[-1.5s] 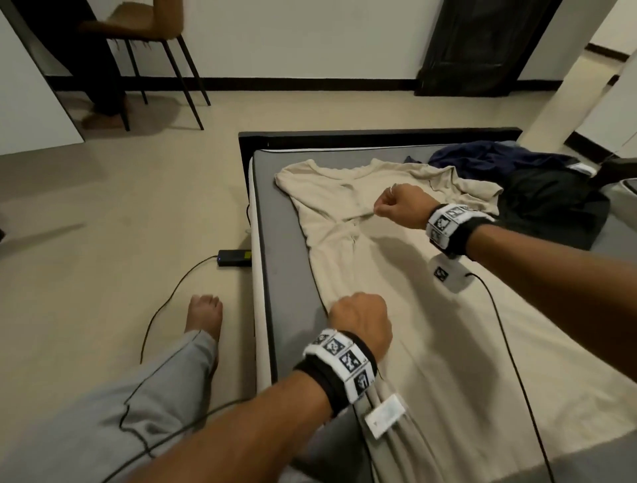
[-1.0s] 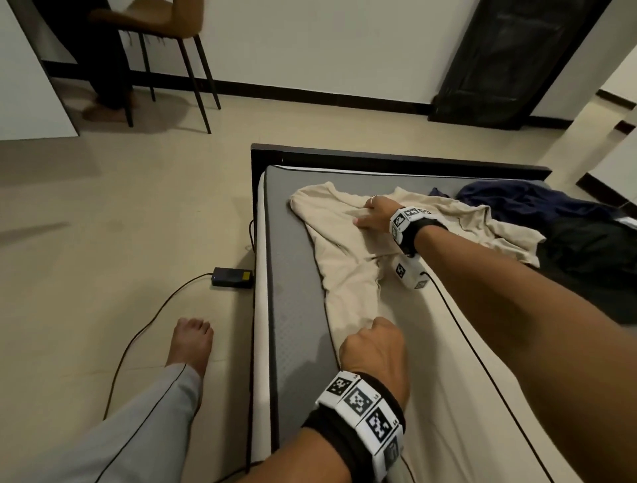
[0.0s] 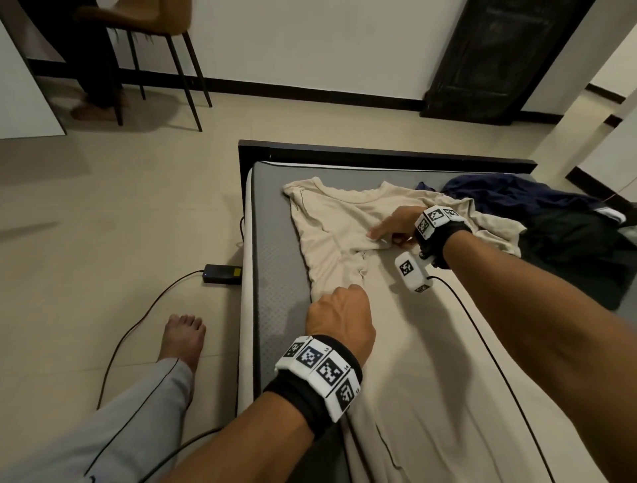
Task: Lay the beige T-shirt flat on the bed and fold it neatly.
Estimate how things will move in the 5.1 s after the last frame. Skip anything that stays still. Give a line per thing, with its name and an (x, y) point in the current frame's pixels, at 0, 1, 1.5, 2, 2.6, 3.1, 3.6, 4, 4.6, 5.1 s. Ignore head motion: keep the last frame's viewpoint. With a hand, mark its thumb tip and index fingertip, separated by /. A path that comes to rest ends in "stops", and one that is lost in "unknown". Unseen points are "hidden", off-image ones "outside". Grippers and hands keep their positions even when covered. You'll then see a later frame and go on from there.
beige T-shirt: (413, 314) (420, 323) (416, 321) (411, 316) (409, 325) (421, 346) (418, 349) (415, 335) (413, 331) (441, 332)
left hand: (361, 304)/(358, 302) (390, 318)/(369, 306) (397, 357)/(374, 340) (403, 362)/(381, 347) (395, 360)/(377, 342) (399, 363)/(384, 339) (394, 362)/(381, 339) (389, 362)/(379, 340) (391, 366)/(380, 351) (404, 343)/(406, 323)
right hand: (370, 237)/(389, 242) (368, 242)/(388, 228) (388, 219)/(411, 224) (371, 215)/(384, 220) (329, 199)/(334, 202) (347, 252)/(352, 228) (336, 257)/(333, 250) (335, 255)/(339, 261) (308, 245)/(308, 237) (448, 227)/(444, 222)

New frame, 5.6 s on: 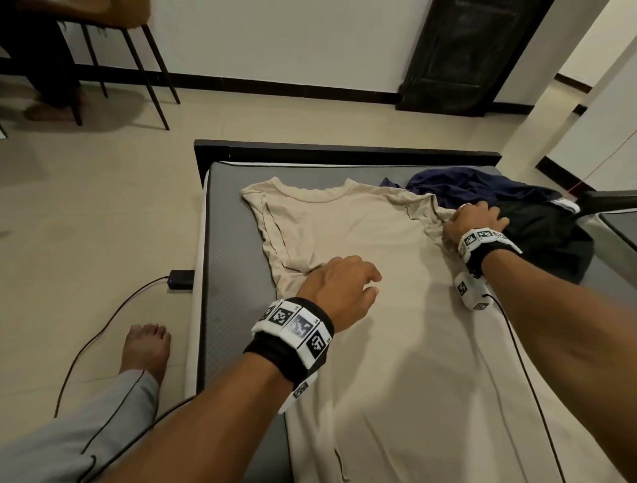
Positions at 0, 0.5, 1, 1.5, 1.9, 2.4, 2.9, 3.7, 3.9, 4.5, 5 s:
beige T-shirt: (393, 314) (390, 309) (395, 313) (399, 319) (388, 323) (414, 328) (418, 331) (427, 366) (436, 367) (414, 367) (387, 341)
left hand: (377, 283)/(381, 274) (370, 269)/(373, 266) (360, 245)/(365, 243) (371, 269)/(363, 260) (368, 271)/(362, 262) (411, 272)/(400, 239) (388, 261)/(393, 259) (450, 324)/(465, 311) (452, 305)/(456, 304) (431, 302)/(439, 307) (485, 384)/(464, 344)
right hand: (449, 224)/(465, 217) (464, 212)/(469, 212) (391, 167)/(384, 180) (370, 260)/(379, 245) (362, 233)/(358, 237) (506, 339)/(509, 313) (557, 354)/(566, 370) (594, 428)/(594, 446) (636, 413)/(629, 440) outside outside

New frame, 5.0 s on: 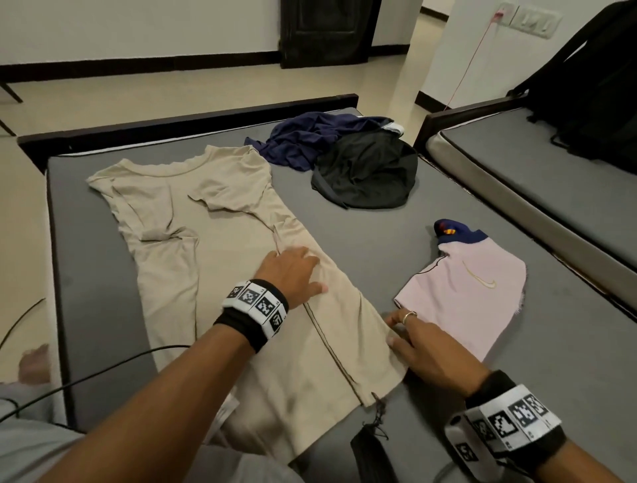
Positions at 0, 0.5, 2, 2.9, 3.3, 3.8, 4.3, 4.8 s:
beige T-shirt: (239, 274) (231, 276) (237, 270) (248, 263) stops
left hand: (327, 284)/(315, 260) (326, 310)/(300, 253) (212, 261)/(199, 251) (220, 259)/(206, 255) (221, 256)/(205, 249) (221, 257)/(206, 249) (219, 258)/(204, 250) (221, 266)/(208, 253)
right hand: (387, 334)/(382, 327) (360, 346)/(366, 298) (193, 200)/(212, 190) (232, 165)/(236, 169) (214, 187)/(236, 181) (233, 172)/(229, 166) (249, 187)/(255, 172) (229, 214)/(239, 192)

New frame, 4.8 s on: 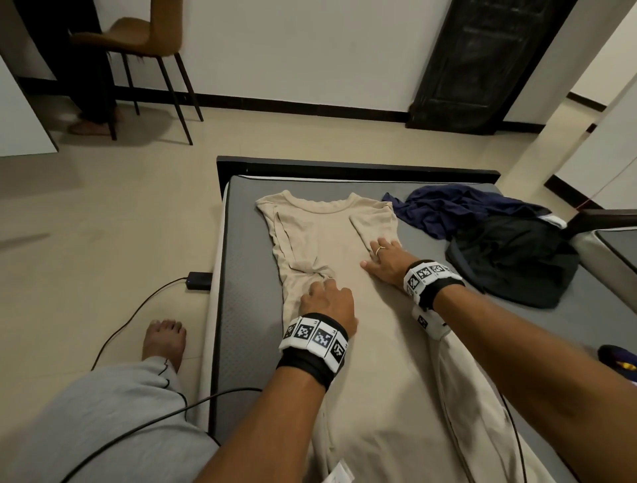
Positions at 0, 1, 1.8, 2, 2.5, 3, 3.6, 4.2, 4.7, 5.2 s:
beige T-shirt: (373, 319) (378, 363) (375, 369) (380, 363) (378, 384) (377, 370) (367, 347) (374, 341) (371, 346) (366, 329)
left hand: (355, 316)/(343, 298) outside/(406, 482) outside outside outside (365, 434)/(340, 430) (369, 411)/(358, 383) (330, 437)/(323, 439) (331, 440)/(337, 381) (332, 428)/(334, 388)
right hand: (362, 263)/(372, 243) (448, 363)/(445, 356) outside/(489, 475) outside outside (472, 405)/(483, 404) (424, 376)/(425, 344) (498, 446)/(484, 393) (454, 472)/(437, 376) (452, 413)/(439, 392)

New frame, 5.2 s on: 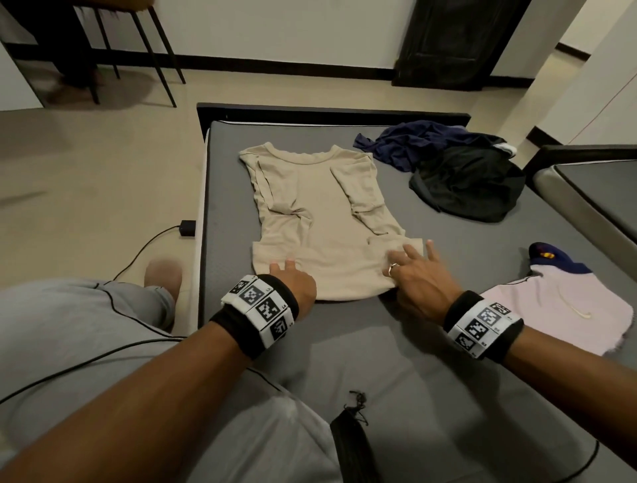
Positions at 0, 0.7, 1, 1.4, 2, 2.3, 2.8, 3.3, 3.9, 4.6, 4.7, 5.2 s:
beige T-shirt: (326, 227) (332, 260) (335, 245) (332, 234) (326, 216) (327, 226) (323, 225) (324, 229) (331, 231) (330, 235) (329, 234) (328, 225)
left hand: (297, 297)/(302, 275) (292, 288)/(292, 293) (272, 217)/(276, 217) (269, 188)/(271, 188) (337, 244)/(329, 210) (311, 248)/(282, 214) (295, 233)/(270, 231) (248, 274)/(234, 265) (313, 204)/(307, 197) (255, 180)/(249, 187) (249, 177)/(246, 182) (339, 238)/(329, 211)
right hand: (396, 287)/(389, 279) (431, 282)/(426, 284) (392, 219)/(393, 221) (372, 184)/(378, 189) (332, 249)/(335, 221) (355, 257)/(368, 220) (374, 252)/(404, 240) (407, 259)/(416, 245) (354, 228)/(356, 215) (381, 185)/(395, 184) (385, 185)/(397, 187) (334, 235)/(343, 221)

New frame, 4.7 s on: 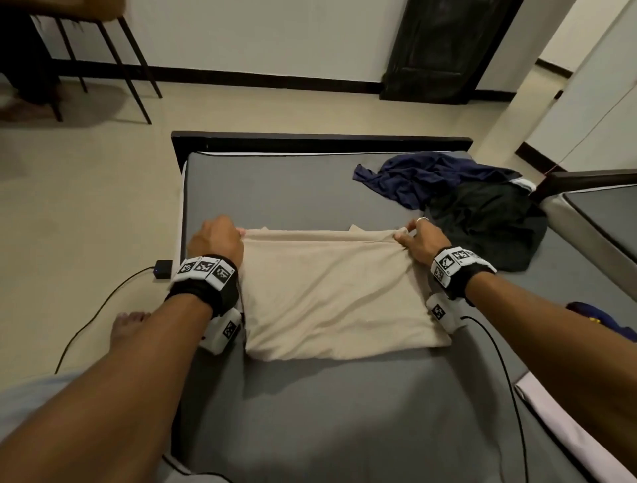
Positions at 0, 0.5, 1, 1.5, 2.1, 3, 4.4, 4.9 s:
left hand: (236, 230)/(232, 235) (351, 314)/(335, 272) (292, 279)/(254, 243) (319, 311)/(303, 274) (331, 334)/(330, 295) (268, 284)/(248, 285) (300, 290)/(283, 267) (287, 286)/(257, 255)
right hand: (395, 232)/(408, 231) (344, 309)/(352, 283) (372, 332)/(397, 267) (383, 362)/(390, 306) (340, 359)/(326, 324) (327, 366)/(340, 369) (301, 345)/(302, 310) (379, 320)/(398, 281)

